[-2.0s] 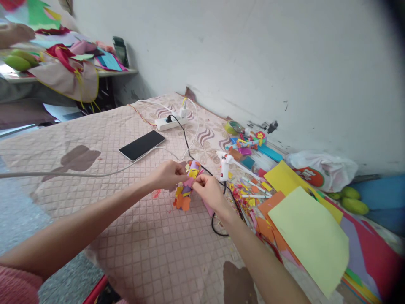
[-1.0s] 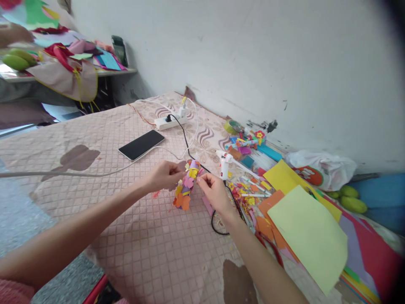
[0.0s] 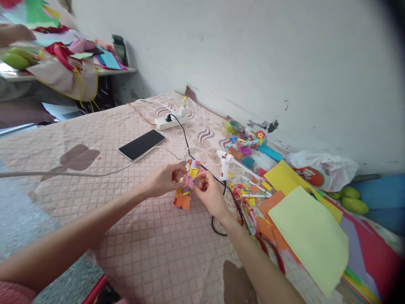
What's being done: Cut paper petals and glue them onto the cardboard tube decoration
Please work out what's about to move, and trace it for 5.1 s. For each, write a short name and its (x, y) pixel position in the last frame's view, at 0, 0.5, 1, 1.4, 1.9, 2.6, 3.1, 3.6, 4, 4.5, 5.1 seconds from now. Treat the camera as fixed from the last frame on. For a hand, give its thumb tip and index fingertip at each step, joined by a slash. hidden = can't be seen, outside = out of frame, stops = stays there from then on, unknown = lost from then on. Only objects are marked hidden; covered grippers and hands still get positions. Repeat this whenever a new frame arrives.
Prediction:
right hand: (192, 186)/(196, 180) (193, 184)/(196, 180) (192, 187)/(196, 180) (192, 186)/(195, 179) (193, 185)/(195, 179) (192, 179)/(194, 180) (193, 178)/(190, 178) (190, 181)/(189, 179) (190, 181)/(189, 180) (192, 182)/(189, 182) (195, 181)/(191, 183)

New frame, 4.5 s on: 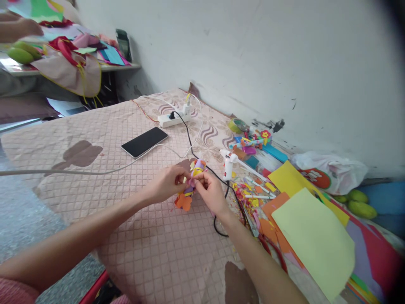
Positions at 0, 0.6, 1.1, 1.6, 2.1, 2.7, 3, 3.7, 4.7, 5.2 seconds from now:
left hand: (189, 184)/(191, 182) (190, 186)/(190, 183) (185, 183)/(186, 182) (183, 182)/(182, 183) (183, 183)/(186, 184) (182, 183)/(184, 184) (183, 184)/(185, 185) (176, 181)/(175, 182) (170, 176)/(167, 180) (163, 170)/(161, 176)
right hand: (196, 181)/(192, 181) (198, 181)/(194, 182) (201, 181)/(197, 180) (200, 182)/(196, 180) (196, 185)/(191, 182) (195, 186)/(189, 184) (193, 187)/(185, 184) (206, 181)/(201, 182) (183, 281)/(191, 293) (177, 280)/(189, 289)

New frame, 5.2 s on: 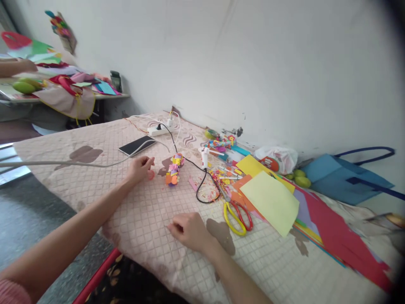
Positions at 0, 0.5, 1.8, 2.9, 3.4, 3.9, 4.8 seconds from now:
scissors with yellow and red handles: (234, 212) (234, 212) (234, 212) (230, 210) (231, 210) (256, 199) (268, 198)
small pink paper strip: (193, 184) (193, 184) (193, 184) hidden (199, 182) (218, 198) (216, 201)
left hand: (155, 159)/(153, 166) (155, 161)/(153, 161) (158, 179)/(159, 169) (193, 184)/(191, 183) (198, 182)/(195, 181) (219, 194)/(217, 191) (218, 198)/(215, 194)
right hand: (169, 227)/(179, 234) (170, 225)/(180, 231) (171, 224)/(180, 231) (231, 193)/(232, 204) (232, 213)/(238, 210) (252, 200)/(255, 203) (260, 199)/(268, 203)

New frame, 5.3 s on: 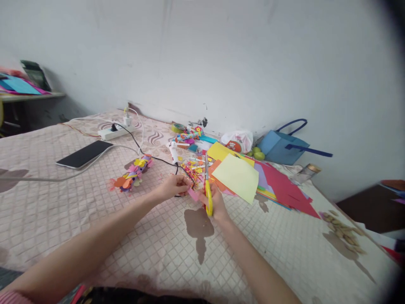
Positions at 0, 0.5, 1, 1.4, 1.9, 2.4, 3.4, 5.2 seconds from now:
scissors with yellow and red handles: (208, 188) (207, 190) (241, 181) (238, 182) (241, 185) stops
small pink paper strip: (194, 195) (193, 194) (182, 180) (177, 176) hidden hidden hidden hidden
small orange paper piece: (210, 183) (210, 183) (210, 183) (210, 183) (209, 181) (210, 181) (208, 179) (190, 182)
left hand: (193, 189)/(189, 188) (195, 189)/(188, 192) (183, 177)/(179, 181) (180, 176)/(177, 179) (174, 170)/(173, 164) (178, 173)/(179, 169) (188, 177)/(189, 175) (190, 178)/(185, 180)
right hand: (197, 193)/(205, 190) (197, 192)/(204, 190) (239, 186)/(244, 181) (237, 182)/(238, 180) (211, 183)/(210, 179) (210, 183)/(211, 181) (211, 174)/(211, 175) (193, 180)/(194, 184)

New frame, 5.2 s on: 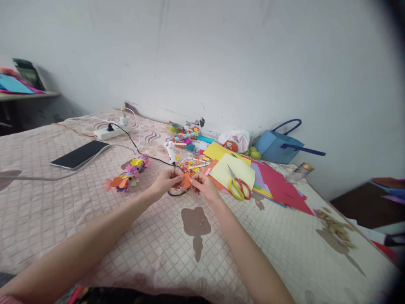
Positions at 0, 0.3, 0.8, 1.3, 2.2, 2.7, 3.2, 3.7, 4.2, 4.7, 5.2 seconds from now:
scissors with yellow and red handles: (237, 183) (237, 183) (235, 182) (226, 173) (197, 194) (193, 198) (193, 198) (193, 197) (197, 194) (196, 195) (193, 197)
small orange paper piece: (187, 181) (185, 181) (186, 182) (181, 182) (176, 170) (173, 166) (173, 167) (173, 168) (175, 177) (176, 172) (173, 167)
left hand: (187, 177)/(182, 179) (186, 176)/(182, 179) (189, 179)/(184, 182) (183, 177)/(178, 182) (176, 168)/(172, 171) (173, 163)/(169, 166) (174, 165)/(169, 168) (175, 165)/(170, 168) (179, 172)/(176, 174) (177, 169)/(173, 173) (174, 164)/(169, 167)
right hand: (189, 179)/(191, 183) (209, 174)/(210, 178) (233, 187)/(241, 186) (215, 175)/(219, 178) (193, 191)/(190, 198) (186, 196)/(186, 200) (187, 196)/(186, 201) (189, 195)/(188, 201) (194, 191)/(191, 199) (191, 193)/(191, 199) (186, 195)/(188, 199)

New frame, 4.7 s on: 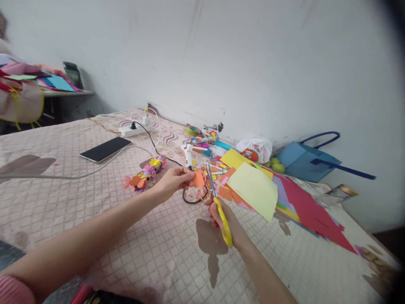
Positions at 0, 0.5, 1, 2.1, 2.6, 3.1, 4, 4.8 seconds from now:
left hand: (197, 175)/(192, 178) (196, 170)/(189, 172) stops
right hand: (210, 204)/(208, 209) (206, 206)/(206, 209) (207, 207)/(206, 211) (205, 208)/(210, 217) (205, 210)/(211, 218) (209, 209)/(204, 217) (206, 209)/(205, 217) (205, 211)/(210, 218)

